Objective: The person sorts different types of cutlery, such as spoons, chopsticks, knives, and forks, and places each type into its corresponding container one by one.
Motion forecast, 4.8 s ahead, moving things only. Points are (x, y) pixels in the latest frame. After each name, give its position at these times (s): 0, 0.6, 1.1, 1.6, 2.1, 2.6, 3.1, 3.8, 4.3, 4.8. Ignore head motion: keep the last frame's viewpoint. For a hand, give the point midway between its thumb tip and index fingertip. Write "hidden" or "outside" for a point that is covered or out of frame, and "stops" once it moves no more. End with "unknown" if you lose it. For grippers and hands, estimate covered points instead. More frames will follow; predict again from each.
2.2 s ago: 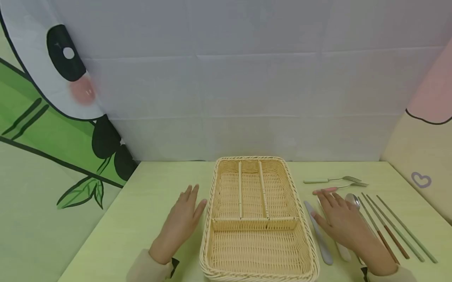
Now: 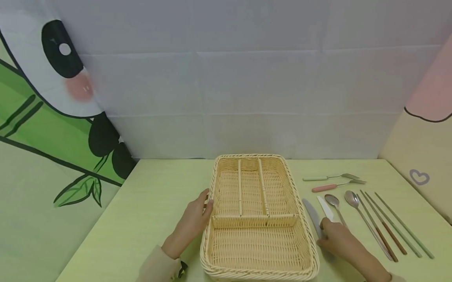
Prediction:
blue-gray plastic knife: (317, 228) (318, 227) (322, 215) (321, 208) (307, 202) (294, 201) (276, 204) (257, 211) (254, 213) (252, 214)
left hand: (206, 194) (206, 194) (205, 194) (204, 192) (216, 190) (227, 195) (240, 200) (244, 206) (244, 205) (241, 202)
right hand: (312, 237) (314, 237) (318, 229) (316, 223) (303, 218) (290, 217) (274, 221) (257, 231) stops

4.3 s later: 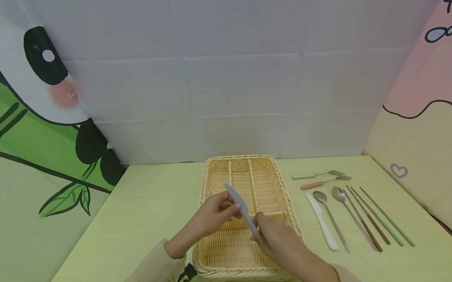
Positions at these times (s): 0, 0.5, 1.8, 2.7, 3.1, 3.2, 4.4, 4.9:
blue-gray plastic knife: (245, 212) (243, 213) (208, 184) (213, 190) (214, 190) (214, 191) (222, 199) (222, 199)
white plastic knife: (322, 222) (322, 222) (322, 222) (322, 222) (316, 217) (316, 216) (312, 215) (311, 210)
left hand: (235, 205) (232, 201) (198, 175) (207, 183) (209, 184) stops
right hand: (245, 232) (245, 230) (302, 213) (319, 229) (318, 231) (318, 232) (316, 235) (317, 231)

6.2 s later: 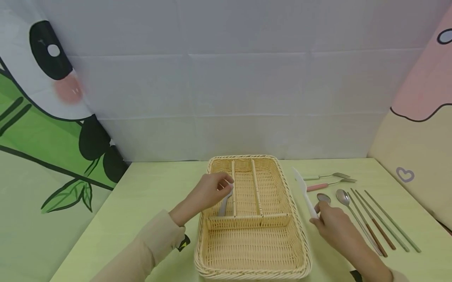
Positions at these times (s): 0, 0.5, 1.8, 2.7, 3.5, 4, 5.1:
white plastic knife: (307, 197) (294, 193) (267, 195) (263, 195) (251, 186) (236, 179) (225, 180)
left hand: (227, 186) (233, 186) (251, 187) (250, 186) (239, 177) (224, 169) (216, 169)
right hand: (306, 218) (294, 214) (270, 218) (266, 217) (271, 213) (288, 210) (316, 209)

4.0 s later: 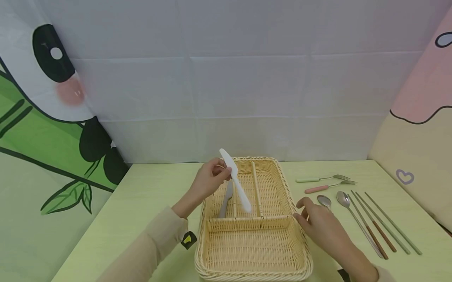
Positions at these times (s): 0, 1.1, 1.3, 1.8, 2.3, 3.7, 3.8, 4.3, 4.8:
white plastic knife: (236, 180) (225, 181) (226, 184) (226, 189) (227, 190) (230, 196) stops
metal spoon: (328, 207) (328, 207) (328, 207) (328, 207) (339, 207) (341, 204) (340, 203) (340, 203) (337, 195)
left hand: (224, 170) (216, 170) (218, 174) (218, 179) (219, 183) (220, 181) (220, 180) (221, 180) (227, 181)
right hand: (288, 211) (316, 211) (321, 213) (329, 222) (335, 230) (341, 233) (342, 233) (342, 233) (335, 227)

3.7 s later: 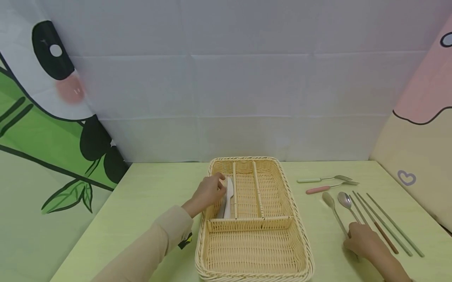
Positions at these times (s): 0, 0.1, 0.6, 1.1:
metal spoon: (340, 223) (340, 223) (339, 223) (335, 214)
right hand: (344, 241) (345, 241) (345, 241) (338, 235)

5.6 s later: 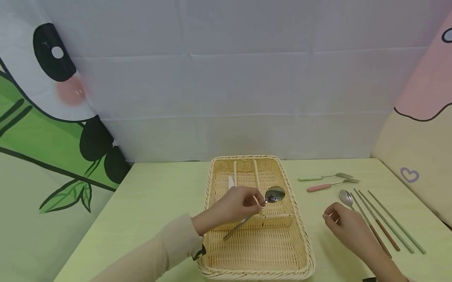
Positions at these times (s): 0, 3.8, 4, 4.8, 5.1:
metal spoon: (252, 214) (248, 249) stops
metal spork: (355, 210) hidden hidden (354, 223) (350, 217)
left hand: (256, 208) (246, 237) (246, 235) (251, 220) (251, 212)

